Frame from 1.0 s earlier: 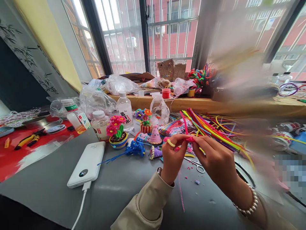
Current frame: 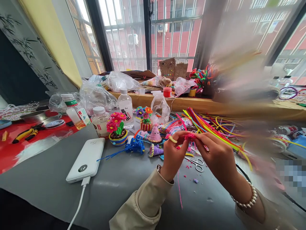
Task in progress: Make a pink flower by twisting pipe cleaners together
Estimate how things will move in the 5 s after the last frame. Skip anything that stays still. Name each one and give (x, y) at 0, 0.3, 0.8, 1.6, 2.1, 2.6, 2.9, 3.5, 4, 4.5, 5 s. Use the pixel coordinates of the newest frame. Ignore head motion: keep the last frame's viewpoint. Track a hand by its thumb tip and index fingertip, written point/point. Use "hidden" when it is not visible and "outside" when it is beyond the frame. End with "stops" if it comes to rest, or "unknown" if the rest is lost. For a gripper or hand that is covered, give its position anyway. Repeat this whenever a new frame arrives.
pink pipe cleaner flower: (190, 135) (191, 136) (191, 137) (189, 136) (196, 136) (197, 141) (198, 142) (200, 143) (204, 160) (206, 153) (204, 152)
left hand: (191, 140)/(191, 135) (189, 140)/(191, 135) (190, 141)/(191, 137) (187, 137)/(188, 132) (195, 144)/(196, 135) (198, 146)/(198, 146) (200, 146)/(200, 148) (198, 146)/(201, 152) (202, 158)/(202, 164) (199, 150)/(202, 148) (198, 150)/(200, 155)
right hand: (196, 140)/(192, 137) (196, 139)/(192, 138) (196, 142)/(193, 140) (201, 138)/(195, 132) (203, 144)/(199, 141) (205, 145)/(203, 146) (203, 143)/(203, 147) (215, 140)/(210, 143) (211, 169)/(207, 156) (207, 158)/(199, 146) (199, 155)/(194, 149)

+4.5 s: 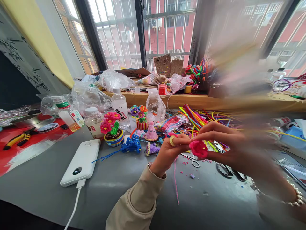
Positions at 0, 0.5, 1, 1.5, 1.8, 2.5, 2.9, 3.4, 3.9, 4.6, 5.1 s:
pink pipe cleaner flower: (198, 149) (197, 149) (196, 150) (192, 134) (194, 136) (190, 132) (190, 132) (190, 132) (189, 132) (190, 133) (191, 137)
left hand: (192, 147)/(195, 144) (191, 147)/(194, 151) (191, 145)/(192, 153) (189, 140)/(192, 150) (194, 143)/(196, 150) (191, 141)/(193, 135) (189, 139)/(192, 136) (190, 140)/(191, 137) (190, 140)/(194, 138) (192, 142)/(194, 138) (193, 142)/(193, 143)
right hand: (200, 154)/(192, 142) (192, 151)/(187, 146) (196, 160)/(188, 149) (197, 141)/(194, 128) (198, 140)/(198, 137) (195, 135)/(193, 134) (194, 136)/(191, 135) (194, 137)/(190, 137) (195, 137)/(190, 137) (195, 137)/(192, 138) (198, 141)/(194, 139)

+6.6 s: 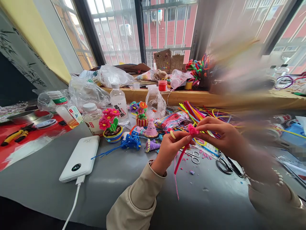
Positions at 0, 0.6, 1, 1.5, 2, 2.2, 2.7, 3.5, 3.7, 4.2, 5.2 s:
left hand: (191, 138)/(194, 138) (191, 138)/(194, 136) (192, 137)/(194, 137) (193, 138)/(193, 137) (193, 138)/(195, 140) (193, 139)/(195, 141) (196, 142)/(199, 141) (195, 142)/(199, 143) (196, 141)/(199, 144) (194, 139)/(193, 137) (189, 138)/(190, 136)
right hand: (196, 136)/(193, 134) (195, 135)/(190, 133) (195, 136)/(190, 133) (201, 136)/(195, 135) (202, 142)/(198, 139) (202, 140)/(198, 138) (201, 137)/(198, 137) (200, 139)/(199, 138) (199, 138)/(198, 137) (192, 140)/(192, 135) (191, 140)/(192, 137)

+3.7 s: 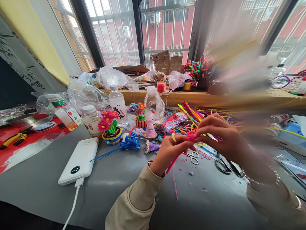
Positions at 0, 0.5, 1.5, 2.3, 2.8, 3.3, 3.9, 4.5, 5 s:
pink pipe cleaner flower: (191, 136) (189, 133) (188, 134) (186, 132) (188, 132) (190, 136) (187, 133) stops
left hand: (193, 142)/(197, 144) (192, 140)/(191, 138) (188, 139)/(188, 137) (190, 138)/(188, 139) (190, 138)/(193, 139) (192, 140)/(192, 141) (184, 135)/(185, 131) stops
right hand: (197, 139)/(195, 138) (189, 141)/(190, 136) (189, 141)/(190, 138) (188, 138)/(188, 136) (194, 133)/(191, 134) (193, 136)/(194, 138) (189, 135)/(187, 132) (190, 134)/(187, 131) (189, 134)/(185, 132)

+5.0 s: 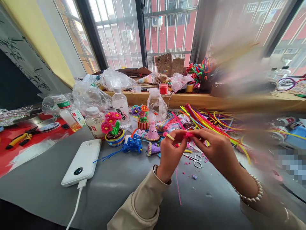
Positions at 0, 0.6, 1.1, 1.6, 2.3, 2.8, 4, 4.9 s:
pink pipe cleaner flower: (188, 135) (188, 138) (189, 135) (191, 136) (192, 136) (192, 136) (193, 125) (198, 127)
left hand: (189, 138)/(188, 134) (189, 140)/(188, 136) (191, 141)/(189, 134) (188, 140)/(192, 136) (189, 140)/(193, 137) (192, 139)/(193, 136) (192, 128)/(195, 125) (198, 136)/(200, 134)
right hand: (193, 137)/(188, 134) (194, 138)/(189, 138) (195, 137)/(190, 135) (196, 138)/(190, 136) (196, 137)/(190, 135) (196, 136)/(191, 136) (198, 128)/(196, 130) (198, 135)/(193, 130)

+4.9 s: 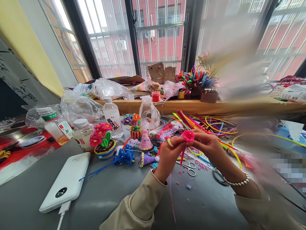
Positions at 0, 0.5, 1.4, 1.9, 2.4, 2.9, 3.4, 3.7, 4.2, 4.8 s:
pink pipe cleaner flower: (188, 136) (188, 137) (192, 136) (195, 141) (195, 137) (191, 132) (184, 137) (183, 137) (179, 138) (186, 141)
left hand: (189, 145)/(190, 142) (188, 144)/(189, 143) (192, 149)/(196, 155) (191, 152)/(193, 161) (190, 151)/(192, 156) (190, 147)/(192, 150) (186, 143)/(185, 139) (184, 142)/(184, 138) (183, 140)/(184, 139) (191, 147)/(192, 149)
right hand: (188, 144)/(183, 139) (186, 145)/(183, 141) (188, 141)/(185, 143) (191, 149)/(188, 148) (193, 141)/(188, 141) (191, 137)/(187, 142) (185, 142)/(183, 143) (183, 143)/(181, 143) (183, 145)/(182, 145) (191, 142)/(187, 141)

